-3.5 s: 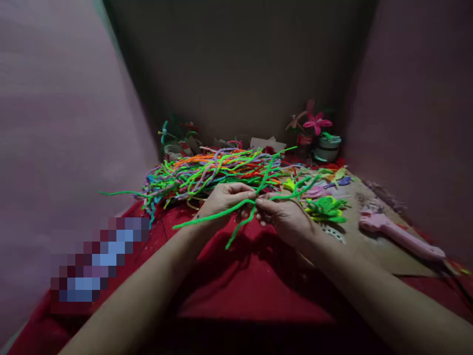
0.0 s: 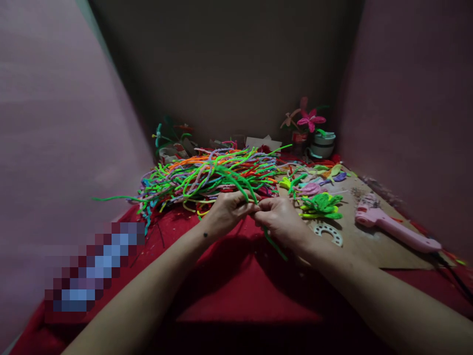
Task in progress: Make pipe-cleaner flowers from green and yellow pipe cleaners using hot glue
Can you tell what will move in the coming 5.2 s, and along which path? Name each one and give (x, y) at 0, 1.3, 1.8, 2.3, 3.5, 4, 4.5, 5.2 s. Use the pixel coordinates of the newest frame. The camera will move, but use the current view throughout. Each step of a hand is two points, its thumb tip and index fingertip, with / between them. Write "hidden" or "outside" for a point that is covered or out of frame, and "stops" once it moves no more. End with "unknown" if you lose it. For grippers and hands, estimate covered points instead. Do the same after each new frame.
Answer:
green pipe-cleaner leaf: (256, 203) (237, 194) (228, 188) (247, 203) (253, 201) (253, 203) (252, 207) (255, 204)
left hand: (259, 206)/(260, 209) (242, 188)/(233, 200) (237, 188)/(226, 196) (252, 198)/(237, 203) (251, 200)/(255, 204) (250, 205)/(247, 212) (254, 209)/(247, 216) (247, 204)/(249, 199)
right hand: (257, 217)/(257, 223) (246, 217)/(248, 227) (244, 224)/(245, 232) (247, 207)/(241, 214) (256, 205)/(257, 210) (253, 206)/(257, 210) (254, 211)/(254, 216) (255, 207)/(258, 211)

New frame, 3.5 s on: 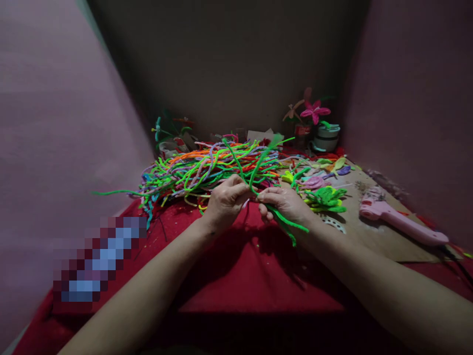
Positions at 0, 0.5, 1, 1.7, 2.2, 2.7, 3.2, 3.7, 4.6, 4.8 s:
left hand: (253, 193)/(257, 197) (253, 199)/(249, 205) (256, 202)/(249, 209) (249, 197)/(251, 192) (253, 204)/(253, 211) (253, 199)/(250, 204) (255, 201)/(252, 204) (253, 201)/(252, 207) (255, 200)/(250, 208) (254, 199)/(245, 208)
right hand: (258, 199)/(260, 203) (255, 199)/(259, 204) (256, 204)/(256, 209) (258, 200)/(261, 204) (257, 207)/(263, 211) (259, 209)/(258, 215) (254, 199)/(256, 203) (257, 203)/(259, 207) (255, 201)/(256, 204) (253, 203)/(255, 203)

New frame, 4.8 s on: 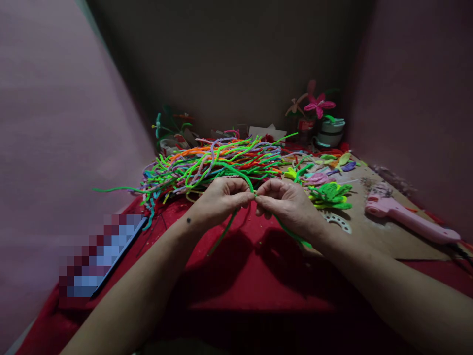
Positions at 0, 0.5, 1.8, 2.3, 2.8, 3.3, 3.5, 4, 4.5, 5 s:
green pipe-cleaner leaf: (254, 194) (253, 197) (258, 201) (260, 211) (261, 215) (263, 215) (263, 216) (262, 213) (258, 208) (260, 213)
left hand: (257, 196)/(247, 205) (255, 202)/(250, 209) (249, 194)/(246, 199) (249, 189)/(249, 193) (252, 188)/(249, 194) (259, 190)/(257, 201) (256, 190)/(251, 204) (256, 183)/(255, 187) (253, 184)/(243, 200) (259, 187)/(249, 200)
right hand: (255, 199)/(257, 199) (257, 207)/(243, 189) (249, 201)/(254, 206) (247, 197)/(249, 201) (251, 207)/(246, 208) (254, 213)/(248, 210) (254, 217)/(246, 210) (258, 214)/(249, 209) (251, 212)/(249, 215) (253, 203)/(248, 207)

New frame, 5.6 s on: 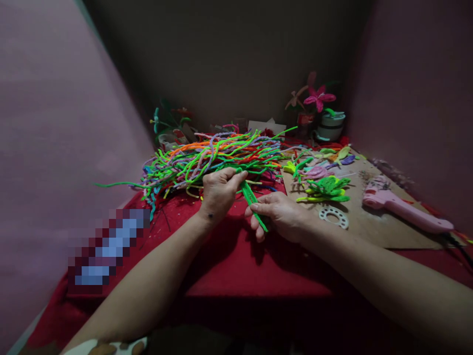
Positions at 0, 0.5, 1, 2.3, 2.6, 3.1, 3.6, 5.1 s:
green pipe-cleaner leaf: (252, 200) (254, 201) (258, 200) (252, 194) (255, 193) (254, 195) (251, 190) (248, 183)
left hand: (248, 175)/(236, 191) (251, 175)/(241, 190) (257, 178)/(251, 187) (249, 175)/(242, 179) (253, 176)/(250, 178) (255, 178)/(246, 196) (247, 172)/(240, 187) (258, 179)/(253, 187)
right hand: (251, 208)/(248, 215) (251, 199)/(246, 204) (253, 197)/(252, 202) (252, 206)/(251, 211) (253, 203)/(253, 210) (254, 205)/(253, 210) (257, 200)/(256, 207) (256, 197)/(257, 210)

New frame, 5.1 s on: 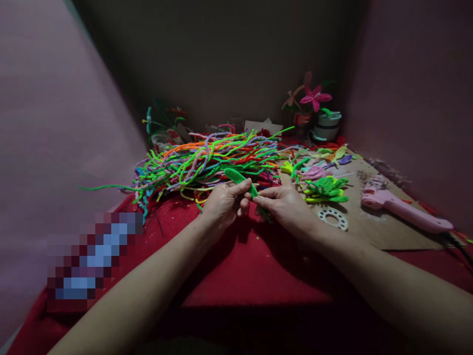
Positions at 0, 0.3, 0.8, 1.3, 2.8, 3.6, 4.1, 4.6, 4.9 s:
green pipe-cleaner leaf: (245, 184) (247, 188) (248, 191) (260, 204) (267, 186) (262, 198) (246, 169) (244, 177) (249, 187)
left hand: (255, 181)/(249, 189) (249, 177)/(240, 183) (247, 179)/(239, 188) (263, 210)/(264, 211) (259, 190)/(261, 193) (254, 199)/(253, 205) (245, 171)/(240, 179) (254, 183)/(253, 183) (253, 185)/(249, 192)
right hand: (253, 199)/(255, 213) (253, 202)/(258, 212) (258, 203)/(262, 213) (261, 209)/(265, 217) (263, 192)/(265, 194) (262, 201)/(262, 212) (265, 184)/(264, 195) (256, 197)/(262, 210) (255, 207)/(262, 216)

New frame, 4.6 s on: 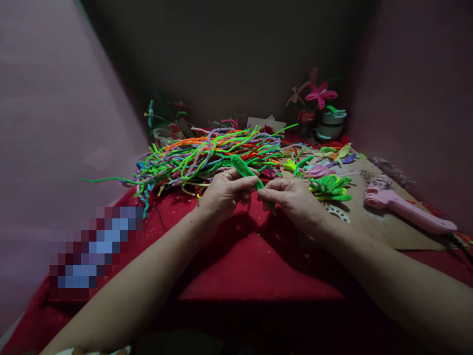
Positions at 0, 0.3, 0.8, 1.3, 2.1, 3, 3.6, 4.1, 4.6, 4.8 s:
green pipe-cleaner leaf: (247, 173) (251, 183) (251, 192) (263, 170) (296, 135) (309, 161) stops
long green pipe cleaner: hidden hidden hidden hidden hidden hidden hidden (244, 164) (252, 162) (274, 147)
left hand: (257, 179)/(256, 178) (256, 180)/(251, 187) (248, 175)/(245, 180) (264, 182)/(261, 189) (295, 151)/(286, 160) (226, 150)/(228, 151) (224, 165)/(226, 169) (223, 167)/(224, 168) (227, 174)/(225, 177) (223, 171)/(224, 176)
right hand: (259, 193)/(265, 206) (257, 203)/(264, 212) (256, 209)/(262, 219) (262, 188)/(265, 200) (257, 201)/(261, 210) (250, 208)/(253, 224) (249, 189)/(254, 206) (245, 172)/(245, 171) (247, 164)/(245, 166) (262, 147)/(262, 153)

